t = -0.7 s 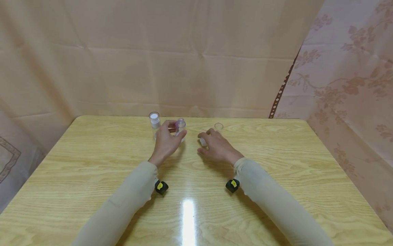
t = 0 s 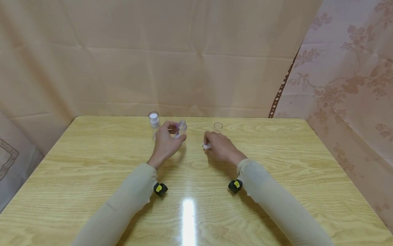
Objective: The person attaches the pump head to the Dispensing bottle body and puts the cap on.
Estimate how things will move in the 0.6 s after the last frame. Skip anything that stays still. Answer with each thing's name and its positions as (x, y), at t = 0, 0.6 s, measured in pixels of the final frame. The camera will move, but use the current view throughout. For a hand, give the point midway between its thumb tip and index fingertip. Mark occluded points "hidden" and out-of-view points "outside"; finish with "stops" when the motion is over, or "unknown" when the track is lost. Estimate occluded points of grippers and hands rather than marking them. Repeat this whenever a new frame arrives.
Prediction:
white pump head: (206, 146) (210, 138)
right hand: (206, 148) (208, 138)

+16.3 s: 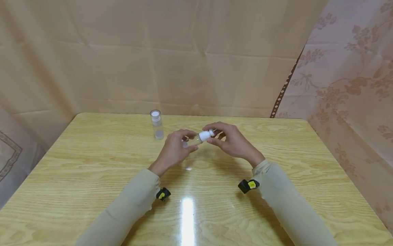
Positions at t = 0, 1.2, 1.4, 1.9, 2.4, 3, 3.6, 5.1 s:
white pump head: (206, 135) (206, 136) (206, 136) (207, 136) (202, 134) stops
right hand: (206, 136) (205, 136) (205, 137) (205, 137) (209, 134) (217, 127) (216, 127) (217, 124)

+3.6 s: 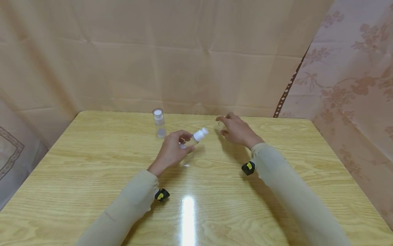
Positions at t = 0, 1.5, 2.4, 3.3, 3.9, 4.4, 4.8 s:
clear plastic cap: (222, 126) (223, 126) (220, 125) (215, 130) (212, 132) (210, 134) (209, 135)
right hand: (219, 126) (220, 123) (221, 123) (217, 128) (214, 130) (211, 134) (210, 135)

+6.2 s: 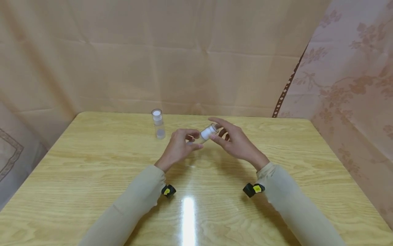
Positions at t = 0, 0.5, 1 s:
white pump head: (208, 132) (196, 124) (192, 126)
clear plastic cap: (209, 131) (197, 122) (192, 124)
left hand: (203, 139) (195, 134) (193, 133)
right hand: (210, 128) (216, 131) (217, 135)

